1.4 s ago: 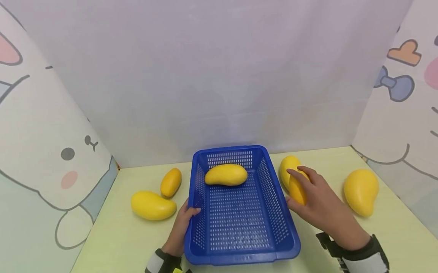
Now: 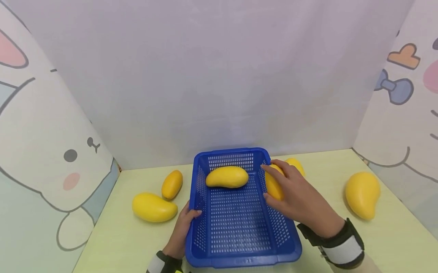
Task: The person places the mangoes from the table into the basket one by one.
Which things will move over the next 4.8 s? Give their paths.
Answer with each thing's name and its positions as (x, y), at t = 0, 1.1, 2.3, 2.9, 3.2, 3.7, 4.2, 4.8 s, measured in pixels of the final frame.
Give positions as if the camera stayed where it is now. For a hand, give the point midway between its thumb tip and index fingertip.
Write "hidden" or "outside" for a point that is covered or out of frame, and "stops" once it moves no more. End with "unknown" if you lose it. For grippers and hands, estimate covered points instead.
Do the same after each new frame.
small orange mango: (276, 186) (251, 173) (220, 176) (217, 185) (216, 191) (216, 198) (215, 204) (214, 209)
right hand: (265, 181) (241, 171) (212, 174) (209, 181) (208, 182) (207, 187) (207, 193) (207, 198)

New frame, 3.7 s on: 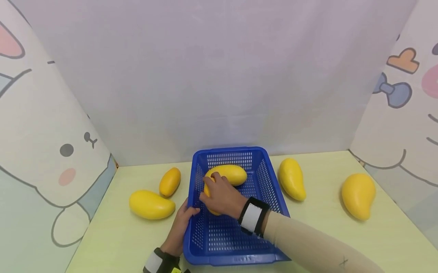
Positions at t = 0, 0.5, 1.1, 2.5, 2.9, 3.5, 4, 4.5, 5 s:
small orange mango: (214, 196) (214, 203) (213, 207) (212, 212) stops
right hand: (206, 186) (205, 191) (205, 196) (205, 197) (207, 193) (209, 192) (204, 185) (201, 178) (204, 175)

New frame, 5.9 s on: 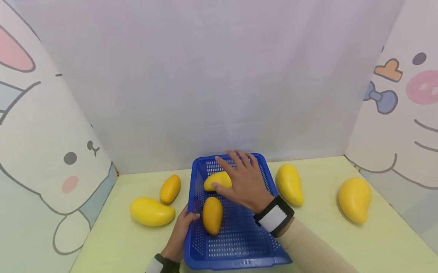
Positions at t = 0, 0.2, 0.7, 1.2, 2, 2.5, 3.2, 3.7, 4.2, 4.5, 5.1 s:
right hand: (218, 171) (221, 172) (229, 176) (238, 178) (251, 174) (263, 173) (275, 171) (285, 167) (310, 158) (320, 156) (339, 159)

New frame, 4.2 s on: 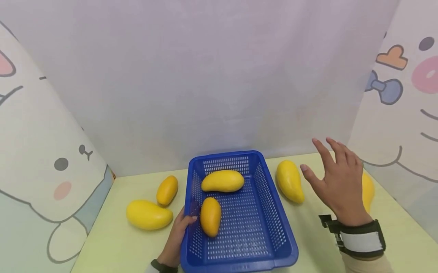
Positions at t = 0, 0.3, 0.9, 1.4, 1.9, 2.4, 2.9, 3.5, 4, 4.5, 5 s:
right hand: (310, 155) (321, 153) (341, 155) (340, 159) (337, 167) (336, 171) (341, 173) (344, 176) (347, 178) (346, 177) (345, 172)

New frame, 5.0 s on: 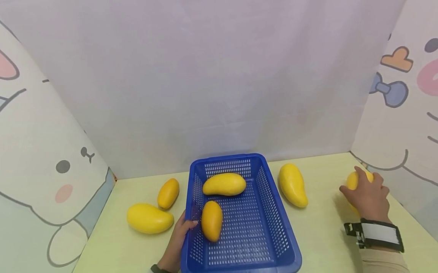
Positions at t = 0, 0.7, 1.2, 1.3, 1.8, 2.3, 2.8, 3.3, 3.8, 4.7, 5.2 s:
large plump yellow mango: (361, 192) (361, 181) (359, 176) (358, 175) (350, 171) (342, 169) (333, 168) (323, 170) (313, 171) (294, 177) (287, 181)
right hand: (350, 176) (349, 165) (347, 160) (347, 159) (340, 156) (332, 156) (322, 157) (312, 161) (302, 164) (285, 173) (277, 178)

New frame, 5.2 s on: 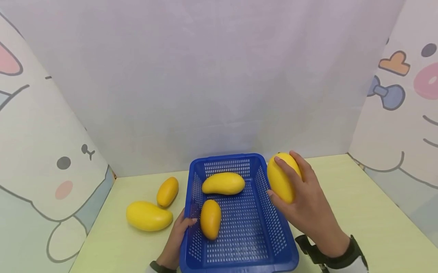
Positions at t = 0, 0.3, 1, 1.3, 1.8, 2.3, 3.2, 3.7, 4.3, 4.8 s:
large plump yellow mango: (285, 180) (282, 182) (280, 183) (278, 182) (275, 179) (262, 175) (240, 177) (234, 178) (228, 180) (226, 185)

